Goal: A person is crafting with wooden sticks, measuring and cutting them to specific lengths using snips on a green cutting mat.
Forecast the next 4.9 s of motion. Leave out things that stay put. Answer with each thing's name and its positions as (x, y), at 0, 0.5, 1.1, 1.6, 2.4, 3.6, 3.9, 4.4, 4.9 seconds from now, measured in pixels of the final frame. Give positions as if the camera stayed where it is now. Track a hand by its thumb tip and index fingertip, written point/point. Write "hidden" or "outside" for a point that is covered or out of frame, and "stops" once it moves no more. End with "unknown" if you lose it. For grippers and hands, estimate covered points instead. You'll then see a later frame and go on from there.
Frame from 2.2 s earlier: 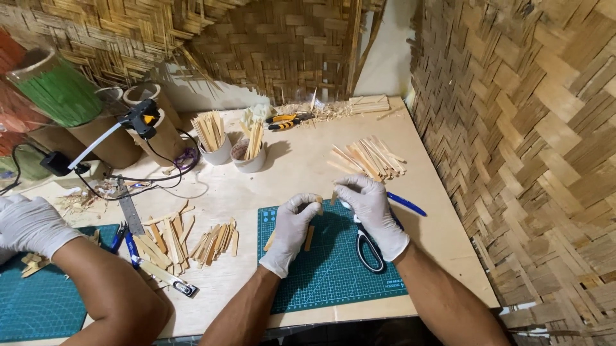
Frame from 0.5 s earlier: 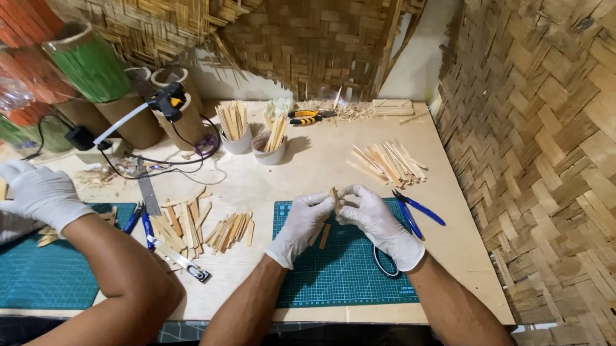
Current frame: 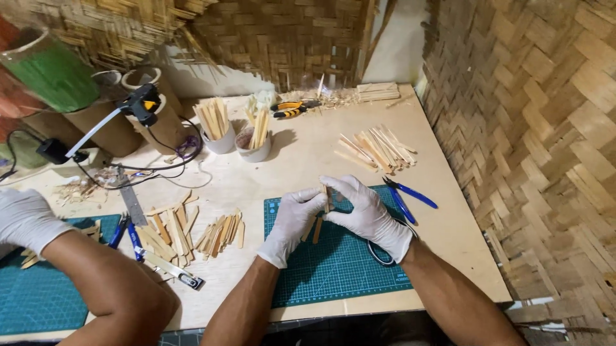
left hand: (332, 196)/(329, 188) (332, 200)/(331, 192) (335, 200)/(329, 187) (340, 208)/(337, 192) (331, 197)/(328, 186) (331, 197)/(332, 191) (332, 199)/(333, 194) (332, 196)/(332, 192) (338, 200)/(336, 189)
right hand: (321, 217)/(321, 178) (321, 219)/(323, 187) (327, 213)/(326, 180) (328, 208)/(328, 190) (329, 197)/(331, 184) (324, 216)/(323, 179) (326, 216)/(323, 183) (324, 222)/(324, 177) (331, 197)/(329, 188)

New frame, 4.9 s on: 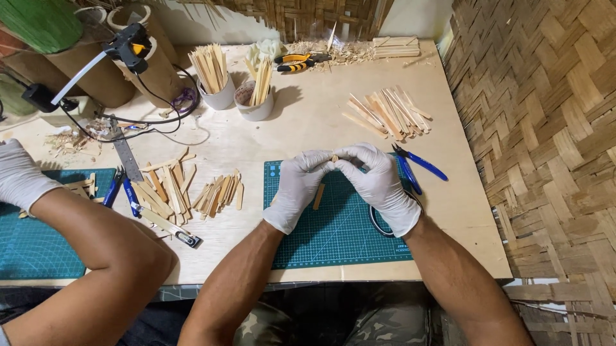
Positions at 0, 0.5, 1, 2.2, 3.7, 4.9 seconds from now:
left hand: (343, 165)/(341, 152) (346, 169)/(338, 157) (335, 153)/(327, 143) (336, 154)/(327, 143) (337, 152)/(331, 142) (345, 162)/(342, 159)

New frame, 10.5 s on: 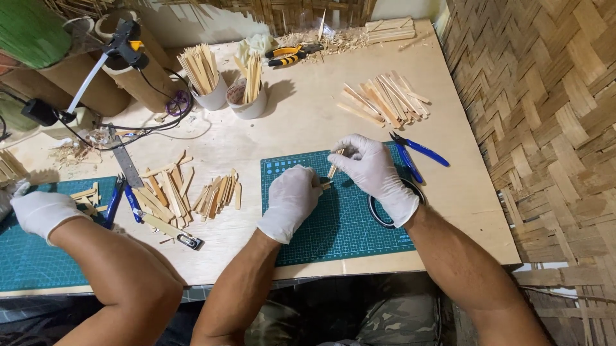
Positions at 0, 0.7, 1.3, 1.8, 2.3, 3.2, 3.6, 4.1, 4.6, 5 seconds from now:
small stack of short cut wooden sticks: (336, 164) (337, 162) (327, 178) (294, 197) (294, 197) (294, 197) (294, 197) hidden hidden hidden
short cut wooden stick: (323, 186) (316, 179) (282, 196) (284, 193) (284, 193) (284, 193) (284, 193) hidden hidden hidden
long wooden craft stick: hidden hidden hidden hidden hidden hidden hidden hidden (343, 102) (331, 126)
left hand: (318, 190)/(317, 187) (306, 180)/(308, 177) (289, 194)/(285, 186) (284, 136)/(281, 137) (337, 154)/(339, 146) (358, 148)/(357, 143) (347, 131)/(340, 136) (333, 123)/(332, 118) (328, 117)/(325, 109) (332, 121)/(332, 127)
right hand: (330, 159)/(333, 148) (334, 153)/(337, 146) (322, 171)/(322, 162) (301, 189)/(294, 166) (404, 107)/(400, 100) (416, 98)/(416, 93) (410, 103)/(413, 96) (366, 115)/(366, 115) (349, 114)/(351, 114) (344, 142)/(344, 133)

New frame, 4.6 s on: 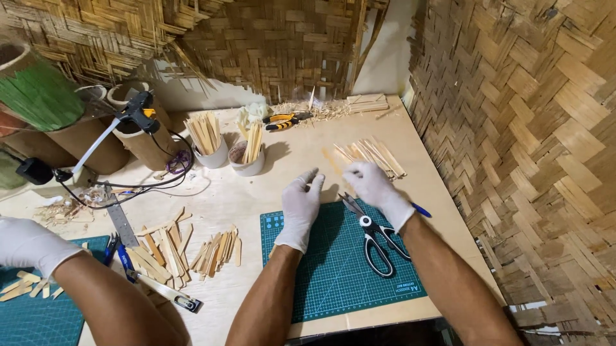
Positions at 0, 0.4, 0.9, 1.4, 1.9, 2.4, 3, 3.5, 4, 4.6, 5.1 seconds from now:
long wooden craft stick: (333, 163) (325, 185) (340, 179) (340, 179) (340, 179) (338, 177) (336, 174) hidden hidden hidden hidden
long wooden craft stick: hidden hidden hidden hidden (362, 138) (307, 177) (308, 181) (307, 185) (317, 187) stops
left hand: (322, 177)/(319, 170) (326, 180)/(325, 185) (327, 184)/(322, 177) (331, 190)/(326, 182) (331, 184)/(328, 176) (310, 168)/(313, 171) (306, 171)/(311, 169) (305, 174)/(310, 168) (315, 178)/(321, 171) (314, 180)/(323, 179) (317, 182)/(325, 181)
right hand: (340, 174)/(341, 174) (337, 199)/(336, 191) (376, 161)/(380, 156) (381, 160)/(380, 159) (374, 148)/(371, 151) (324, 194)/(319, 190) (350, 181)/(348, 185) (376, 158)/(371, 161) (359, 165)/(356, 165) (363, 173)/(362, 168) (369, 157)/(366, 153)

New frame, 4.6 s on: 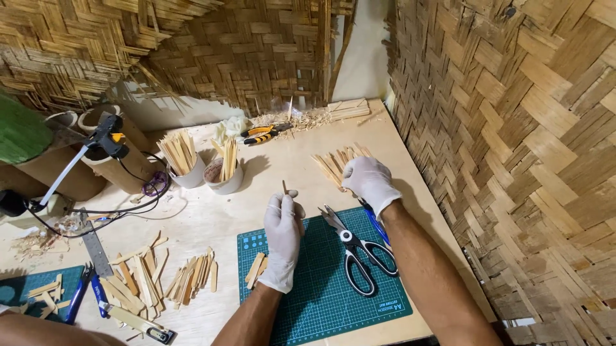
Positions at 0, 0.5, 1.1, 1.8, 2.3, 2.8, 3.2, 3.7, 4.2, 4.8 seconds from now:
long wooden craft stick: (291, 205) (293, 205) (285, 200) (274, 199) (279, 204) (285, 202) (274, 197) (281, 198) (289, 201) (292, 200)
long wooden craft stick: hidden (343, 153) (321, 151) (280, 197) (274, 201) (325, 173) (361, 154) hidden hidden hidden
left hand: (286, 197)/(297, 195) (291, 197)/(300, 196) (293, 194)/(293, 188) (284, 186)/(281, 179) (278, 185)/(285, 186) (287, 193)/(298, 191) (276, 191)/(293, 192) (278, 192)/(292, 189) (282, 193)/(299, 191) (285, 195)/(303, 192)
right hand: (343, 183)/(342, 178) (349, 166)/(347, 162) (336, 166)/(332, 156) (287, 211)/(289, 207) (287, 215)/(287, 213) (325, 187)/(324, 193) (364, 165)/(359, 165) (357, 186)/(350, 170) (363, 184)/(351, 171) (355, 186)/(354, 173)

